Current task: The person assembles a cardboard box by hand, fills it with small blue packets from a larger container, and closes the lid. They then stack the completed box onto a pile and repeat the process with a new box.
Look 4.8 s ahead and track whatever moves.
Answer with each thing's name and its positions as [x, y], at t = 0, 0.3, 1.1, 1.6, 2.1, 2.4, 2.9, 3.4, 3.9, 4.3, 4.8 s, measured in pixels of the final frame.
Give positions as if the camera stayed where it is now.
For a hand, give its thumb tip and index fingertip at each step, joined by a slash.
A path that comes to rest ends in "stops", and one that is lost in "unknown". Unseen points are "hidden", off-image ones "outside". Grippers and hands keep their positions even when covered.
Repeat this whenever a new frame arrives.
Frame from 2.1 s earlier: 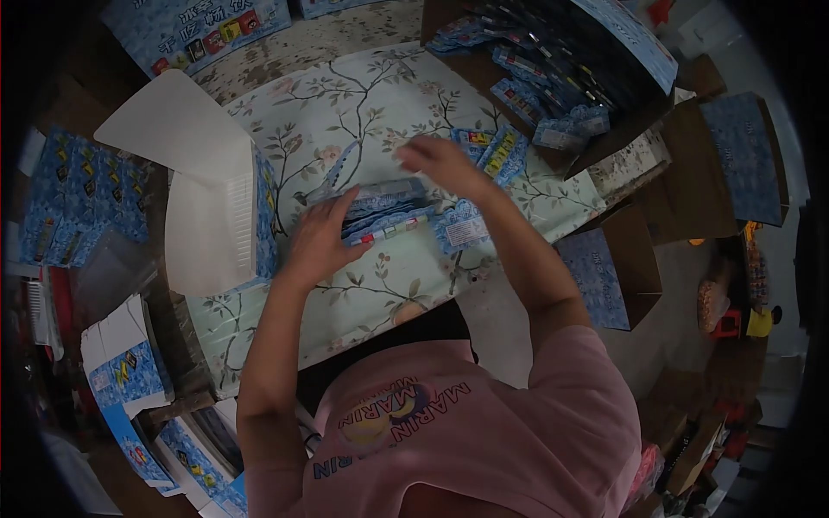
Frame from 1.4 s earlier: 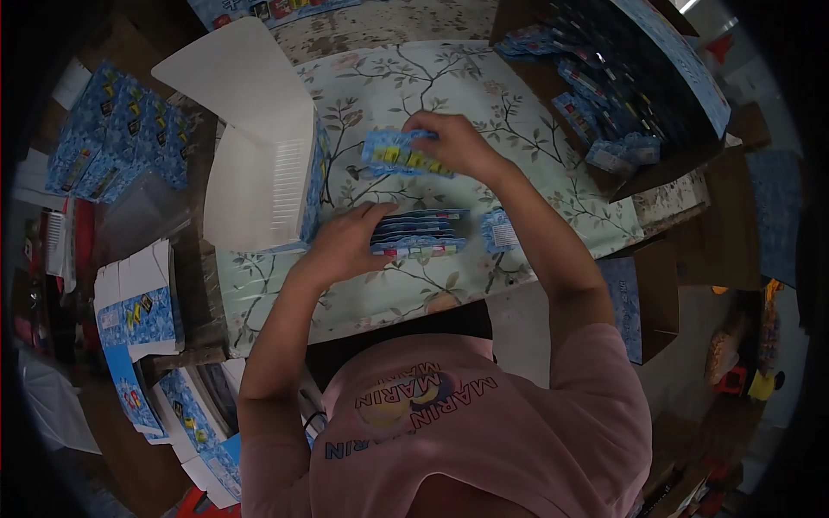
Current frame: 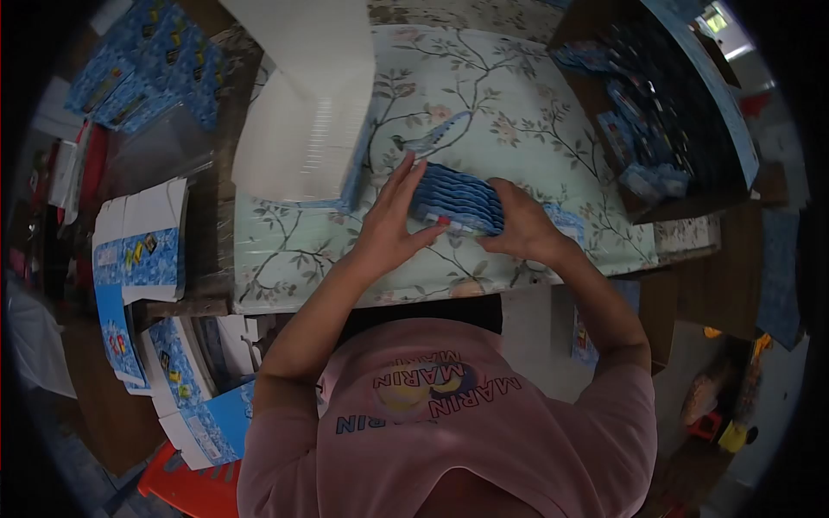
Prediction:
blue and white lidded box: [308, 140] [308, 140] [324, 132] [268, 158] stops
stack of blue packets: [457, 201] [393, 104] [334, 184] [272, 196] stops
stack of blue packets: hidden hidden hidden [676, 180] [665, 173] [537, 149] [535, 203] [455, 172] [475, 183] [515, 183] [484, 145]
single blue packet: [565, 225] [565, 225] [565, 225] [565, 225] [565, 225] [565, 225] [565, 225] [568, 226] [486, 183] hidden hidden
left hand: [432, 229]/[415, 160] [251, 174]/[248, 163] [275, 176]/[275, 169] [198, 193]/[170, 182] [427, 196]/[438, 167] [471, 177]/[460, 120] [509, 201]/[516, 179] [432, 172]/[429, 168] [460, 191]/[464, 187] [485, 182]/[487, 169] [454, 154]/[446, 152]
right hand: [485, 242]/[491, 187] [412, 152]/[435, 95] [273, 179]/[311, 170] [634, 163]/[650, 162] [656, 166]/[661, 166] [549, 171]/[542, 145] [560, 193]/[567, 164] [563, 253]/[566, 236] [542, 166]/[550, 161] [551, 175]/[545, 161] [593, 70]/[592, 78]

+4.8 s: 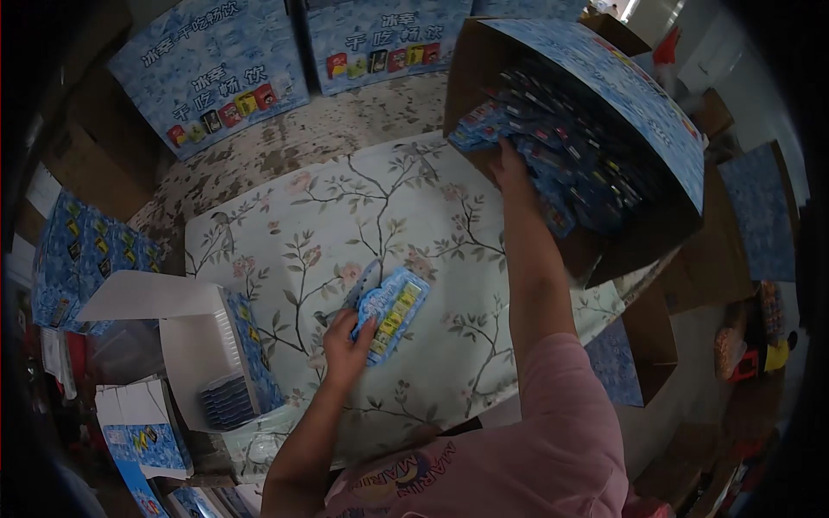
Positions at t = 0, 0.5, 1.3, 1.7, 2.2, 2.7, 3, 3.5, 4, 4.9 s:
blue and white lidded box: [218, 356] [218, 356] [218, 356] [218, 356] [218, 356] [218, 356] [218, 356] [218, 360] [231, 354] [236, 331]
stack of blue packets: [391, 312] [388, 304] [386, 398] [373, 386] [390, 376] [371, 377] [370, 371] [156, 375] [196, 372] [210, 365]
left hand: [371, 321]/[363, 320] [373, 322]/[366, 317] [372, 406]/[369, 396] [376, 399]/[311, 340] [389, 387]/[328, 322] [383, 397]/[332, 341] [384, 390]/[331, 346] [233, 383]/[229, 383] [234, 385]/[228, 386] [273, 506]/[276, 497]
right hand: [497, 136]/[500, 142] [495, 109]/[499, 112] [401, 349]/[408, 332] [400, 377]/[377, 342] [421, 364]/[413, 332] [409, 402]/[396, 342] [411, 397]/[396, 338] [198, 383]/[185, 305] [189, 348]/[206, 311] [184, 342]/[211, 335]

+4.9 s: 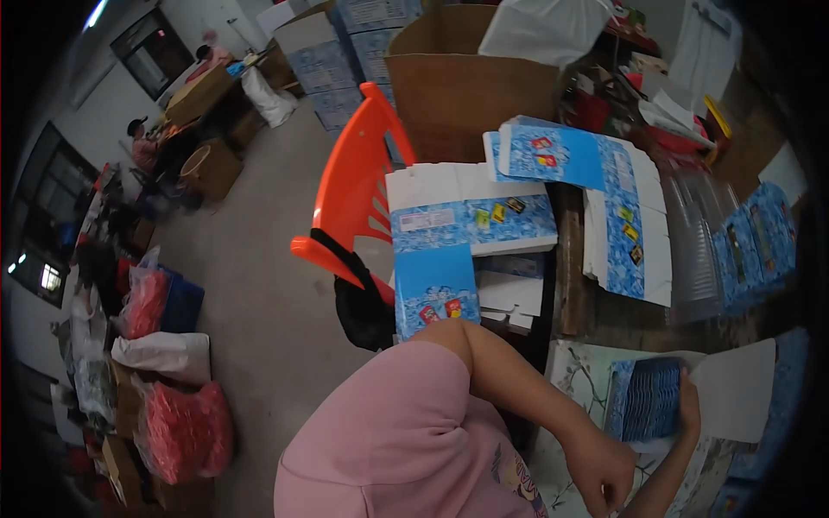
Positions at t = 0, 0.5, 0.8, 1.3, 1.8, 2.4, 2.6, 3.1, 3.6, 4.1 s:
left hand: [608, 496]/[606, 490] [573, 430]/[572, 421] stops

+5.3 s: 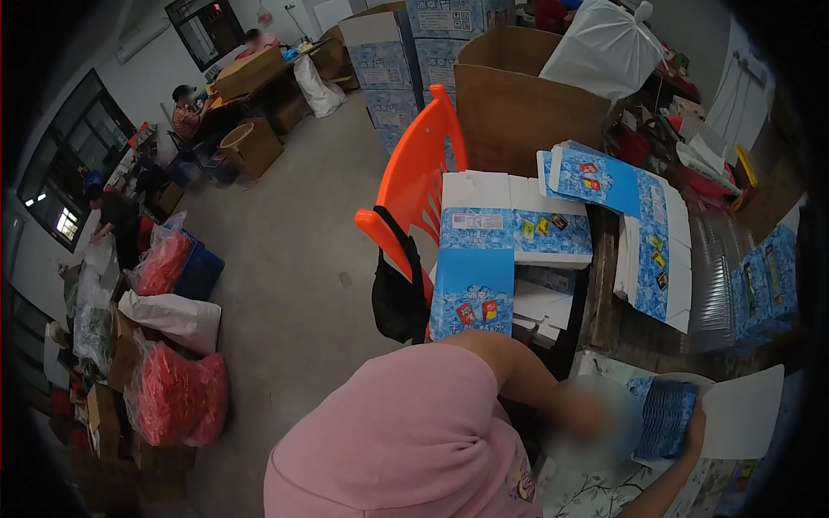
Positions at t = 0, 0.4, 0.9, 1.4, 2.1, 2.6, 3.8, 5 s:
right hand: [702, 394]/[683, 410] [702, 393]/[683, 408] [702, 393]/[683, 407] [701, 395]/[683, 408] [701, 394]/[682, 407] [699, 395]/[680, 404] [699, 397]/[687, 408] [698, 395]/[694, 395]

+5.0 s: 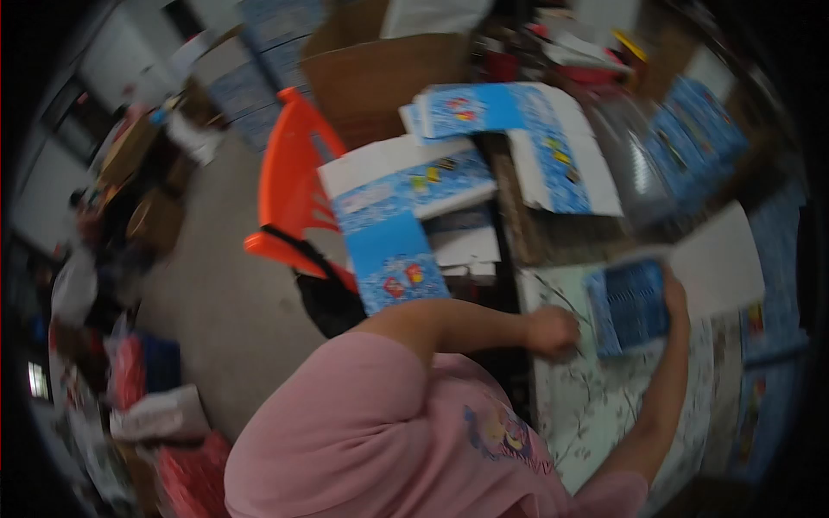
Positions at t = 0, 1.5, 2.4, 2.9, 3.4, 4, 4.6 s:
blue and white lidded box: [637, 304] [630, 310] [648, 337] [630, 330] [629, 329] [638, 328] [638, 328]
stack of blue packets: [649, 300] [636, 306] [640, 318] stops
small bunch of blue packets: hidden hidden hidden outside outside [621, 474] [616, 450]
left hand: [564, 351]/[562, 341] [615, 274]/[606, 274] [652, 307]/[666, 280] [665, 324]/[668, 304] [664, 320]/[671, 306] [608, 450]/[646, 422] [610, 435]/[658, 402]
right hand: [664, 266]/[660, 268] [658, 277]/[647, 293] [685, 417]/[697, 417] outside outside [624, 493]/[619, 491] [609, 480]/[610, 478]

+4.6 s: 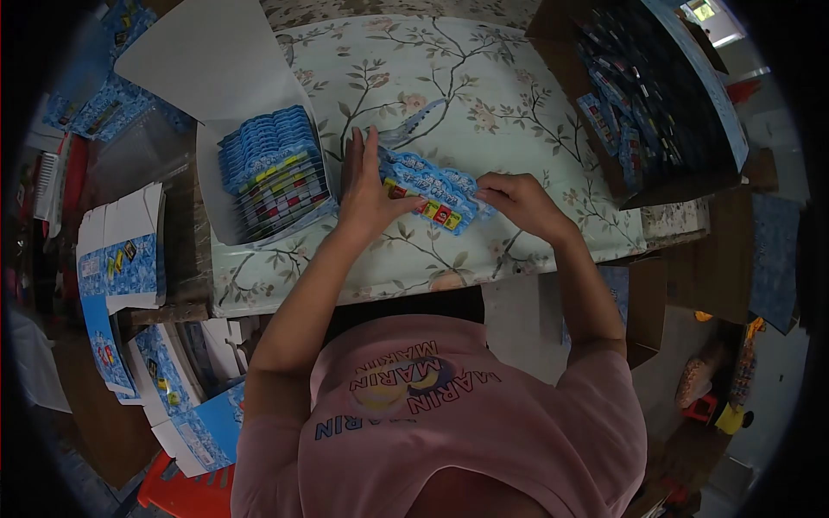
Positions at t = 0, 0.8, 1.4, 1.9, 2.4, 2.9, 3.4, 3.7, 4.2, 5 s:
blue and white lidded box: [267, 171] [267, 171] [267, 171] [268, 167] [279, 158] [332, 166] [331, 162] [333, 167] [335, 166] [328, 173]
small bunch of blue packets: [434, 192] [429, 175] [437, 207] [209, 100] [308, 106] [308, 106] [308, 106] [308, 106] [308, 106] hidden
left hand: [414, 193]/[373, 127] [427, 212]/[404, 173] [425, 226]/[398, 168] [203, 182]/[179, 165] [209, 184]/[207, 192] [247, 178]/[241, 196] [251, 127]/[256, 128] [285, 113]/[288, 114] [287, 140]/[268, 126] [310, 258]/[305, 202]
right hand: [483, 194]/[481, 189] [460, 210]/[454, 200] [457, 216]/[461, 196] [239, 83]/[242, 67] [301, 103]/[329, 102] [385, 134]/[404, 153] [369, 89]/[372, 99] [343, 100]/[353, 93] [354, 107]/[372, 81] [365, 245]/[339, 199]

